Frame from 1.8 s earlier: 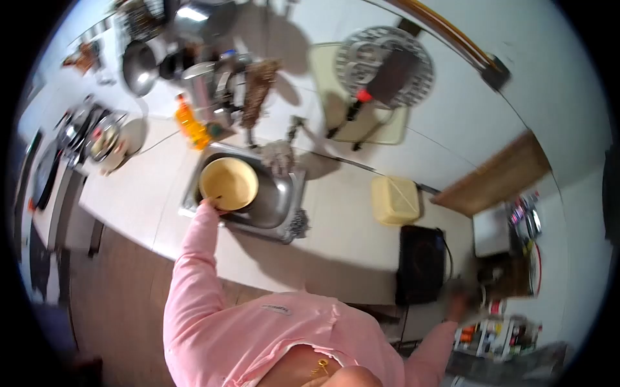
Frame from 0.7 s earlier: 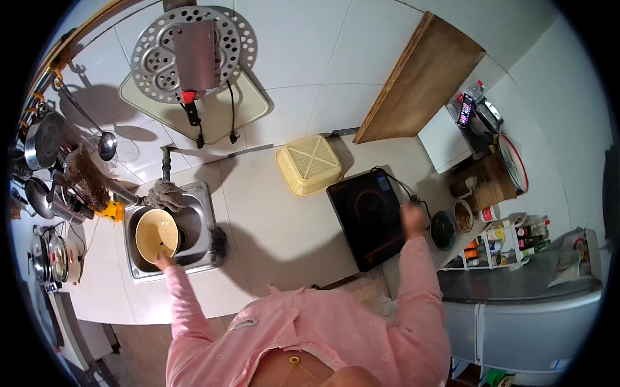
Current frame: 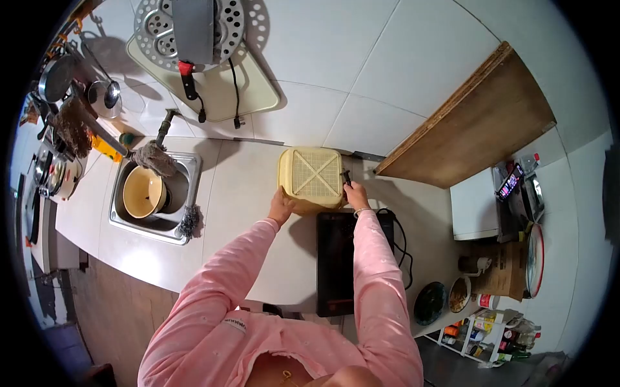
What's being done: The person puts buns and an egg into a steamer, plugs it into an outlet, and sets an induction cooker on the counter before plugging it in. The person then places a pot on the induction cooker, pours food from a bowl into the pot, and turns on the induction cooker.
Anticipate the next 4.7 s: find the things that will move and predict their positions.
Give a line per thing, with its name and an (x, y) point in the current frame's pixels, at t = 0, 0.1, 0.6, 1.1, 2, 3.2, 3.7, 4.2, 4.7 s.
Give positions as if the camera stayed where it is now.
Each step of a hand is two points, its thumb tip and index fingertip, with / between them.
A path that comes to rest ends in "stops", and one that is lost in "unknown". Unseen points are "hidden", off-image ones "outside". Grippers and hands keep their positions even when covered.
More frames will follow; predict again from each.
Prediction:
yellow plastic basket: (312, 177) (307, 176) (272, 176) (262, 175) (258, 173) (258, 173) (258, 173) (243, 172) (232, 173)
black induction cooker: (347, 261) (347, 261) (347, 261) (347, 261) (344, 258) (320, 250) stops
black power plug with cord: (346, 177) (341, 178) (301, 178) (295, 182) (385, 240) (361, 231) (352, 211) (341, 189) (341, 189)
left hand: (294, 201)/(283, 184) (290, 201)/(276, 184) (254, 199)/(247, 185) (238, 197)/(233, 185) (311, 268)/(312, 264) (238, 219)/(237, 214) (222, 169)/(214, 169) (211, 175)/(213, 175) (193, 187)/(192, 181)
right hand: (345, 184)/(347, 188) (339, 186)/(341, 189) (304, 186)/(308, 187) (299, 191)/(302, 189) (386, 248)/(386, 254) (363, 244)/(365, 246) (329, 190)/(340, 176) (260, 171)/(269, 167) (262, 183)/(270, 172)

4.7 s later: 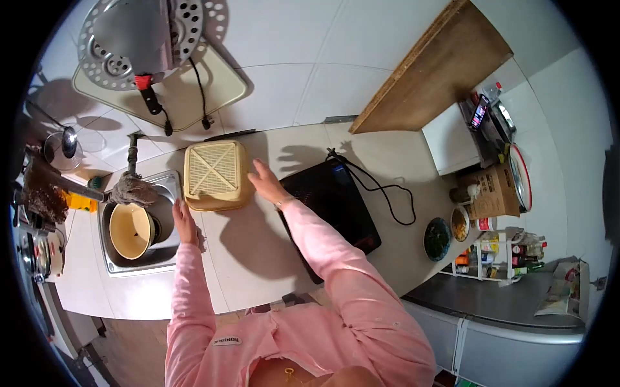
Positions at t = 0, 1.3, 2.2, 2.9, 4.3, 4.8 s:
black induction cooker: (331, 215) (303, 217) stops
black power plug with cord: (331, 153) (331, 153) (331, 153) (411, 38) outside hidden
left hand: (184, 204)/(179, 198) (272, 234)/(266, 223) (271, 248)/(265, 237) (233, 319)/(234, 313) (229, 316)/(230, 310) (226, 316)/(226, 309)
right hand: (251, 174)/(254, 161) (347, 234)/(351, 224) (358, 195)/(358, 190) (403, 56)/(404, 58) outside outside

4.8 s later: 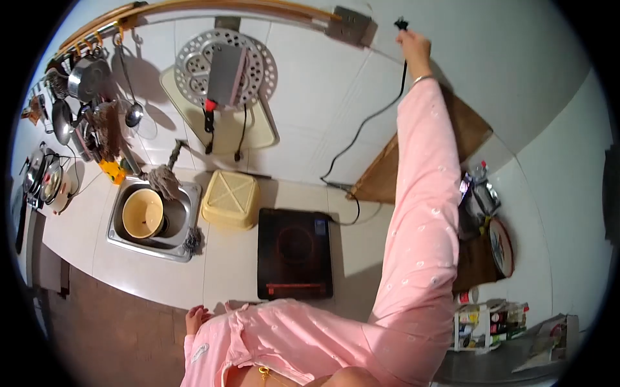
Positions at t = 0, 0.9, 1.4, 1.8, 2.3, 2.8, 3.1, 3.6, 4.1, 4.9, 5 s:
black power plug with cord: (401, 24) (359, 22) (353, 21) (350, 18) (346, 16) (346, 16) (349, 25) hidden hidden hidden hidden
left hand: (200, 309)/(202, 306) (194, 313)/(197, 310) (192, 309)/(195, 306) (190, 306)/(193, 302) (188, 293)/(191, 291) (190, 288)/(194, 286) (187, 299)/(191, 297) (197, 305)/(201, 310) (206, 299)/(205, 297) (213, 308)/(217, 295) (212, 308)/(216, 295)
right hand: (399, 34)/(399, 38) (359, 29)/(367, 32) (350, 25)/(363, 31) (348, 20)/(364, 22) (346, 19)/(359, 20) (347, 17)/(360, 23) (352, 30)/(371, 35) (289, 314)/(284, 312) (260, 348)/(256, 348) (252, 347)/(252, 350) (252, 327)/(252, 326)

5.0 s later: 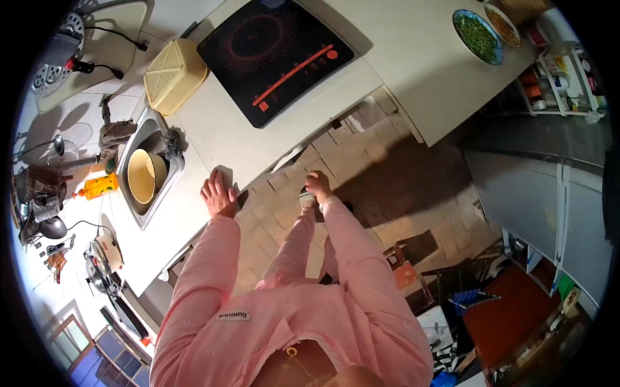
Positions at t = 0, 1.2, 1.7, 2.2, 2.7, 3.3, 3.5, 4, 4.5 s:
two-handled steel pot: hidden (309, 170) (346, 213) (351, 182) (284, 67) (264, 39) (257, 36) (231, 23) (231, 23)
glass pot lid: hidden (308, 167) (346, 217) (348, 191) (268, 60) (250, 28) (242, 24) (211, 11) (207, 21)
left hand: (231, 190)/(219, 172) (229, 190)/(218, 171) (230, 190)/(218, 174) (228, 192)/(212, 175) (224, 188)/(210, 172) (245, 169)/(246, 166) (251, 163)/(251, 159) (244, 163)/(244, 158) (221, 190)/(225, 184)
right hand: (308, 176)/(308, 175) (334, 194)/(331, 195) (380, 253)/(378, 251) (408, 237)/(405, 238) (348, 65)/(349, 70) (311, 1)/(313, 0) outside outside (209, 14)/(219, 12)

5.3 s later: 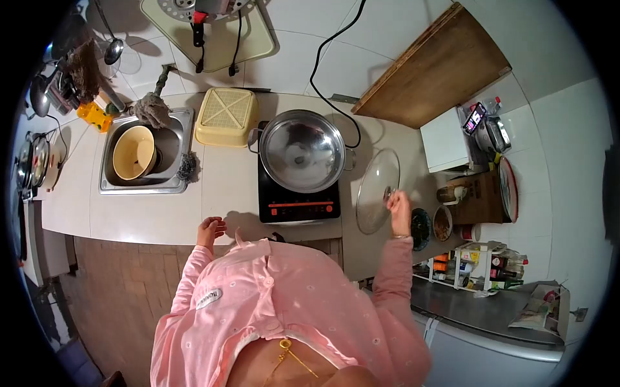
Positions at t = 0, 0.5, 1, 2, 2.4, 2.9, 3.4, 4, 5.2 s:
yellow plastic basket: (226, 116) (226, 116) (226, 116) (229, 115) (225, 109) (194, 131) (141, 206) stops
yellow enamel soup bowl with dark rim: hidden hidden hidden hidden hidden hidden (221, 110) (221, 110) (192, 112)
left hand: (216, 221)/(221, 219) (222, 208)/(227, 205) (211, 205)/(215, 202) (202, 124)/(197, 123) (203, 118)/(196, 116) (179, 162)/(163, 155) (135, 240)/(129, 237) (126, 231)/(114, 232) (158, 142)/(175, 134)
right hand: (400, 192)/(400, 203) (382, 192)/(378, 199) (376, 186)/(372, 190) (244, 104)/(243, 109) (242, 110)/(242, 113) (219, 132)/(225, 126) (161, 210)/(166, 190) (218, 141)/(221, 140) (205, 130)/(198, 130)

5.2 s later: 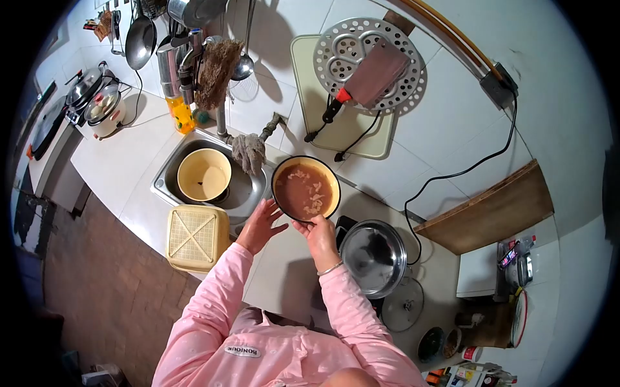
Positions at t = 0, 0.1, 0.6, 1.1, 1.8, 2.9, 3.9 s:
yellow enamel soup bowl with dark rim: (305, 190) (306, 193) (336, 222) (373, 239) (380, 253) (382, 259) (402, 259)
left hand: (263, 202)/(278, 200) (270, 204)/(286, 202) (306, 236)/(317, 227) (349, 253)/(354, 243) (363, 259)/(365, 255) (384, 262)/(370, 247) (394, 272)/(407, 246)
right hand: (314, 215)/(305, 210) (316, 221)/(307, 215) (352, 255)/(338, 249) (421, 299)/(412, 289) (404, 326)/(400, 322) (390, 332)/(387, 328) (389, 330)/(387, 325)

